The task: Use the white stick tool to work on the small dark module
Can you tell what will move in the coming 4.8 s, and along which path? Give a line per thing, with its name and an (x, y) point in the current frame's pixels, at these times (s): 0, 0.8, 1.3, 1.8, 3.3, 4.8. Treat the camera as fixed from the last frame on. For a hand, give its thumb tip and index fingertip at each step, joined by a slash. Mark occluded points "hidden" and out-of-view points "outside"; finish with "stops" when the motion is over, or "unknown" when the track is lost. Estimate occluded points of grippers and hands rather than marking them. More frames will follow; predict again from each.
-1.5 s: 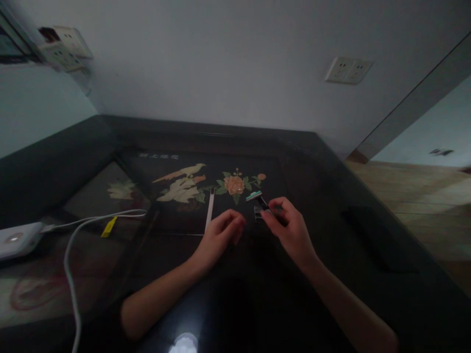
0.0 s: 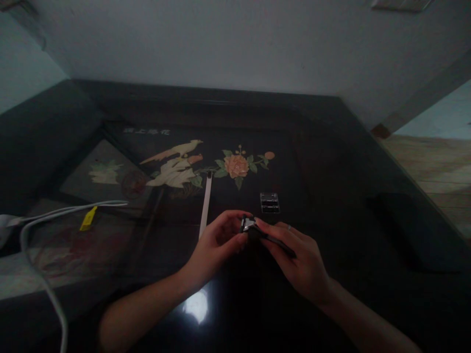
black and silver razor handle: (271, 238) (263, 235) (262, 233) (277, 230) (255, 204) hidden
dark razor cartridge with green strip: (244, 226) (243, 227) (242, 227) (242, 224) (257, 252) (267, 285)
left hand: (250, 235)/(249, 217) (250, 238)/(250, 218) (248, 235)/(248, 217) (248, 234)/(249, 218) (265, 274)/(265, 241) (271, 325)/(276, 271)
right hand: (265, 242)/(253, 222) (268, 241)/(251, 222) (268, 242)/(252, 223) (271, 235)/(261, 212) (252, 200)/(249, 186) (218, 195)/(224, 198)

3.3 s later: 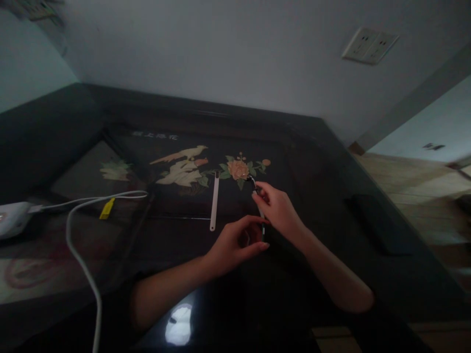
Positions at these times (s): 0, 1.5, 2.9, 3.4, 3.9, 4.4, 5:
white toothbrush: (215, 202) (215, 202) (226, 190) (294, 193) (276, 219) (279, 219) (283, 217)
dark razor cartridge with green strip: (263, 232) (272, 257) (270, 248) (256, 218) (259, 226) (261, 224) (266, 224)
left hand: (271, 246)/(269, 225) (277, 282)/(278, 248) (275, 268)/(276, 238) (261, 229)/(259, 207) (263, 240)/(262, 217) (263, 237)/(261, 215) (256, 218)/(265, 220)
right hand: (256, 195)/(253, 185) (228, 191)/(232, 194) (221, 180)/(227, 187) (286, 194)/(280, 196) (261, 227)/(262, 227) (263, 223)/(262, 225) (266, 221)/(266, 224)

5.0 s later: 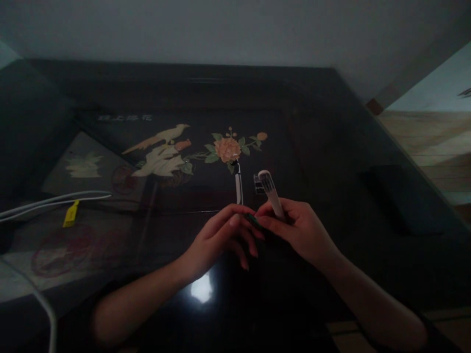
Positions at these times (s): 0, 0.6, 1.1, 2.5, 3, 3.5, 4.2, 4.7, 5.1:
white toothbrush: (278, 209) (273, 218) (281, 220) (282, 223) (280, 219) (280, 219) (278, 198) (258, 211) (257, 211)
dark razor cartridge with green strip: (255, 222) (258, 242) (250, 223) (253, 233) (253, 235) (253, 233) (231, 197) (226, 200) (225, 198)
left hand: (240, 216)/(255, 216) (251, 237)/(267, 248) (241, 226)/(264, 219) (246, 236)/(262, 234) (246, 242)/(265, 231) (245, 240)/(266, 233) (229, 203)/(242, 192) (226, 205)/(235, 191) (225, 201)/(233, 192)
right hand: (254, 218)/(255, 221) (251, 235)/(255, 239) (250, 235)/(248, 220) (248, 234)/(250, 230) (246, 242)/(248, 233) (247, 237)/(249, 230) (270, 202)/(256, 186) (259, 216)/(246, 217) (257, 216)/(245, 218)

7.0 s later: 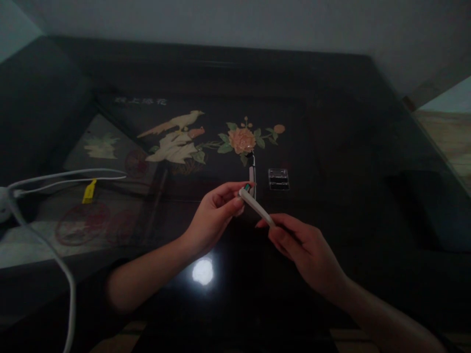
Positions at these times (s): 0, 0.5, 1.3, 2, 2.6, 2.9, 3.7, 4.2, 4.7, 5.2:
white toothbrush: (269, 220) (275, 209) (275, 209) (272, 213) (270, 218) (270, 216) (270, 217) (272, 213) stops
right hand: (268, 226)/(254, 228) (273, 216)/(261, 217) (273, 216)/(262, 217) (271, 219)/(259, 221) (270, 226)/(256, 226) (269, 224)/(255, 225) (270, 227)/(257, 226) (270, 220)/(260, 221) (270, 223)/(259, 223) (271, 219)/(261, 220)

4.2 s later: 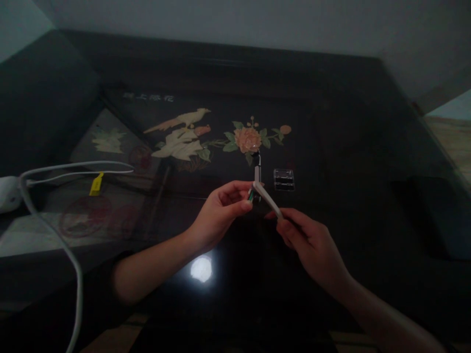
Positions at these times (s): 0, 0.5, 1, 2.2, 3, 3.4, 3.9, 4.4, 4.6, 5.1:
left hand: (256, 204)/(258, 187) (256, 201)/(259, 184) (254, 202)/(259, 186) (255, 200)/(259, 186) (256, 200)/(261, 183) (255, 199)/(259, 185) (255, 200)/(259, 180) (253, 203)/(259, 184) (254, 201)/(260, 182) (251, 195)/(259, 178)
right hand: (276, 219)/(265, 220) (275, 221)/(264, 222) (276, 218)/(266, 219) (278, 216)/(267, 216) (275, 224)/(263, 225) (277, 217)/(266, 217) (274, 227)/(257, 222) (279, 216)/(269, 206) (280, 220)/(272, 199) (276, 229)/(264, 200)

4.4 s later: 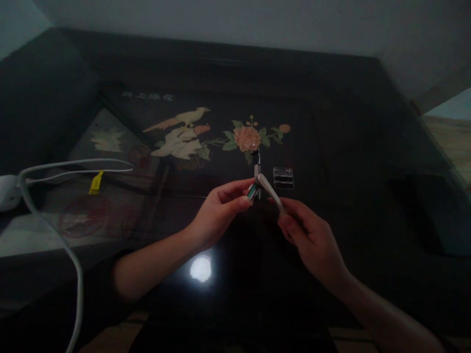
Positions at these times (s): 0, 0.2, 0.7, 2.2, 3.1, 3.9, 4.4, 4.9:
left hand: (253, 200)/(259, 182) (254, 198)/(260, 180) (251, 192)/(259, 176) (252, 195)/(258, 180) (250, 192)/(258, 179) stops
right hand: (279, 214)/(269, 204) (280, 218)/(272, 197) (276, 226)/(264, 198) (279, 217)/(270, 190) (278, 216)/(271, 189) (274, 223)/(266, 195) (273, 225)/(264, 196) (272, 226)/(262, 199)

